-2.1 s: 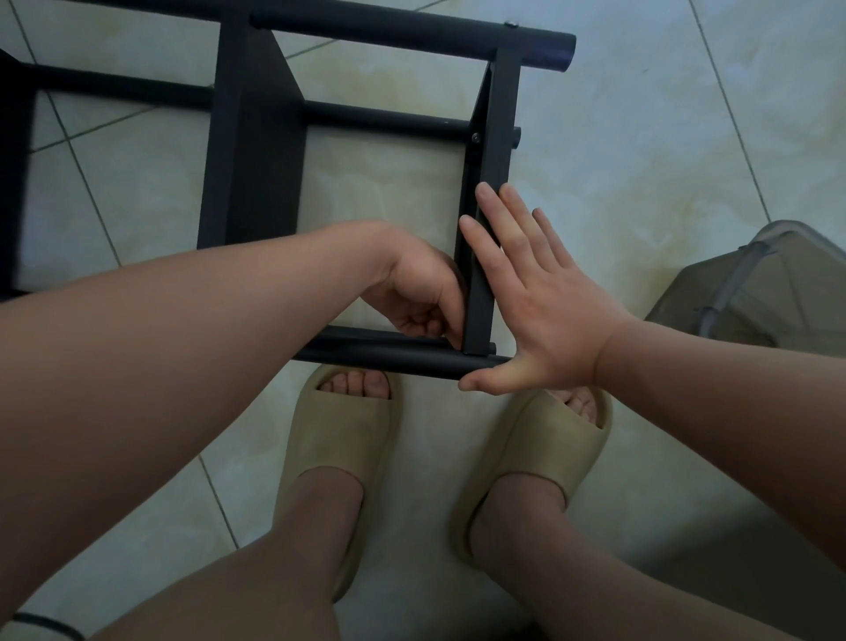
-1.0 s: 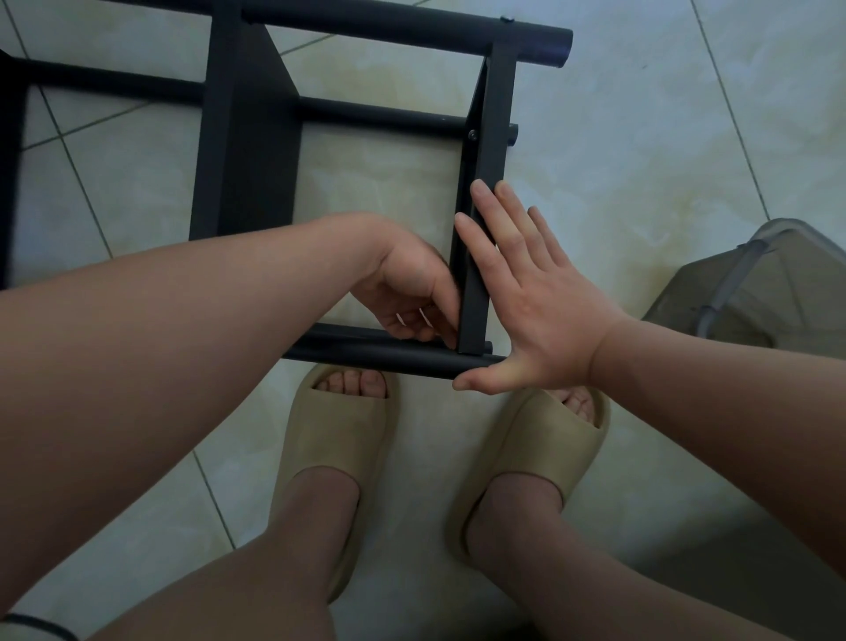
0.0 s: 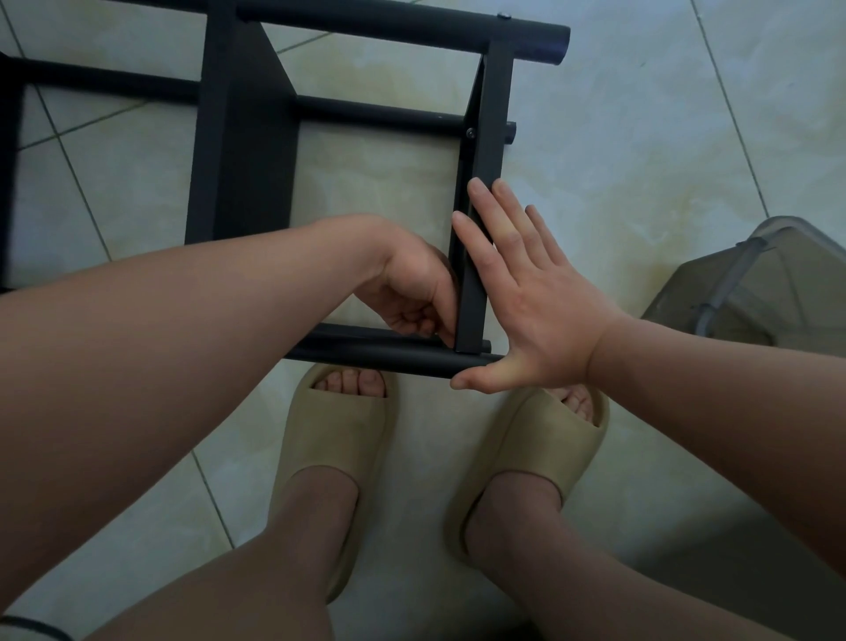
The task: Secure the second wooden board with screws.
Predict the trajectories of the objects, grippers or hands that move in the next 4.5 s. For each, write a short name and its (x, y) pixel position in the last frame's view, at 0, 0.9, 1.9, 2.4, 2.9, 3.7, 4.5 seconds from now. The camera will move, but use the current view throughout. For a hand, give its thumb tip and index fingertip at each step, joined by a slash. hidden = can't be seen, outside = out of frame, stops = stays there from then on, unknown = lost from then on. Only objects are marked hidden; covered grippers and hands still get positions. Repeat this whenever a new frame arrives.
black shelf rack: (242, 160) (263, 136) (247, 124) stops
small silver wrench: hidden hidden hidden (733, 308) (694, 329) hidden hidden
left hand: (453, 342)/(461, 342) (374, 292)/(356, 292) (768, 333)/(694, 262) (720, 315)/(692, 321) (710, 318)/(703, 325) (716, 314)/(707, 321) unknown
right hand: (442, 370)/(460, 212) (450, 291)/(458, 149) outside (717, 331)/(708, 304) (680, 339)/(671, 319) (689, 333)/(693, 332) unknown

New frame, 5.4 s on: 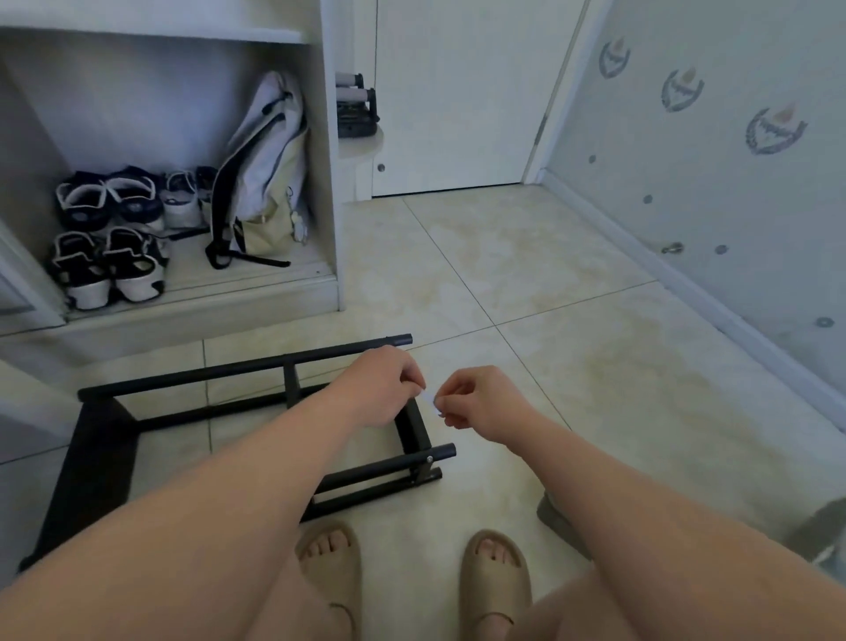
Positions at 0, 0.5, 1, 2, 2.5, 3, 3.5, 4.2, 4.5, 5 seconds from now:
black shelf rack: (288, 399) (288, 399) (279, 443) (299, 438) (294, 432) stops
small silver wrench: (439, 411) (381, 407) (395, 452) (412, 470) (421, 451) (421, 452) (420, 458) (422, 454) (422, 455) (417, 459)
left hand: (417, 384)/(424, 389) (370, 413)/(370, 418) (385, 455)/(385, 463) (408, 481)/(410, 480) (426, 458)/(429, 462) (425, 456)/(428, 460) (423, 461)/(426, 465) (424, 460)/(427, 464) (422, 461)/(425, 467) (412, 467)/(415, 472)
right hand: (444, 406)/(441, 410) (442, 436)/(437, 421) (433, 465)/(446, 455) (425, 501)/(427, 424) stops

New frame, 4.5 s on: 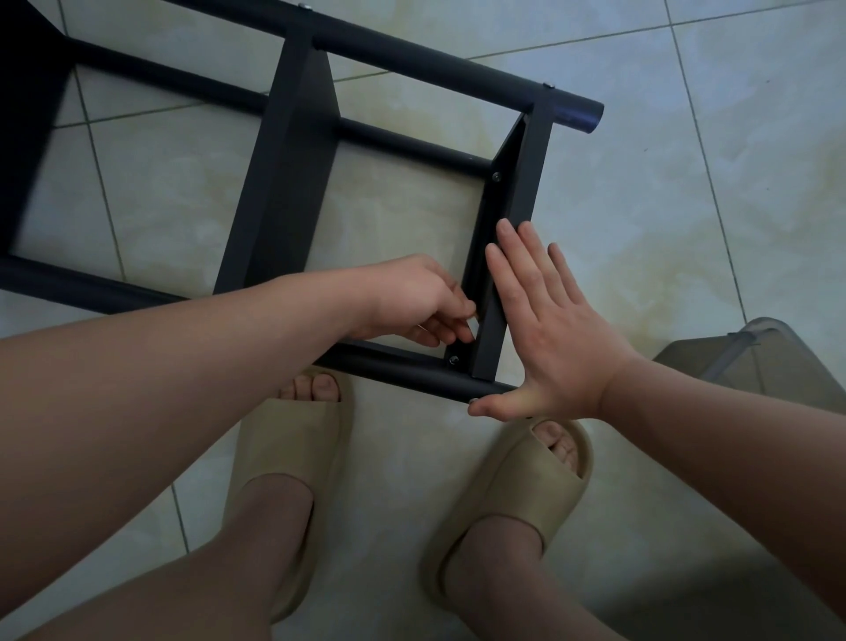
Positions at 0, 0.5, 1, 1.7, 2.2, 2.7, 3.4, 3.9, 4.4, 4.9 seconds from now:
small silver wrench: (473, 324) (462, 332) (457, 348) (470, 328) (475, 314) (471, 324) (476, 320) (469, 325) (458, 335) (456, 350)
left hand: (469, 309)/(472, 324) (448, 318)/(452, 332) (439, 343)/(442, 356) (462, 317)/(472, 321) (479, 310)/(481, 308) (471, 306)/(472, 308) (476, 303)/(479, 309) (464, 308)/(466, 318) (440, 323)/(444, 338) (439, 352)/(437, 361)

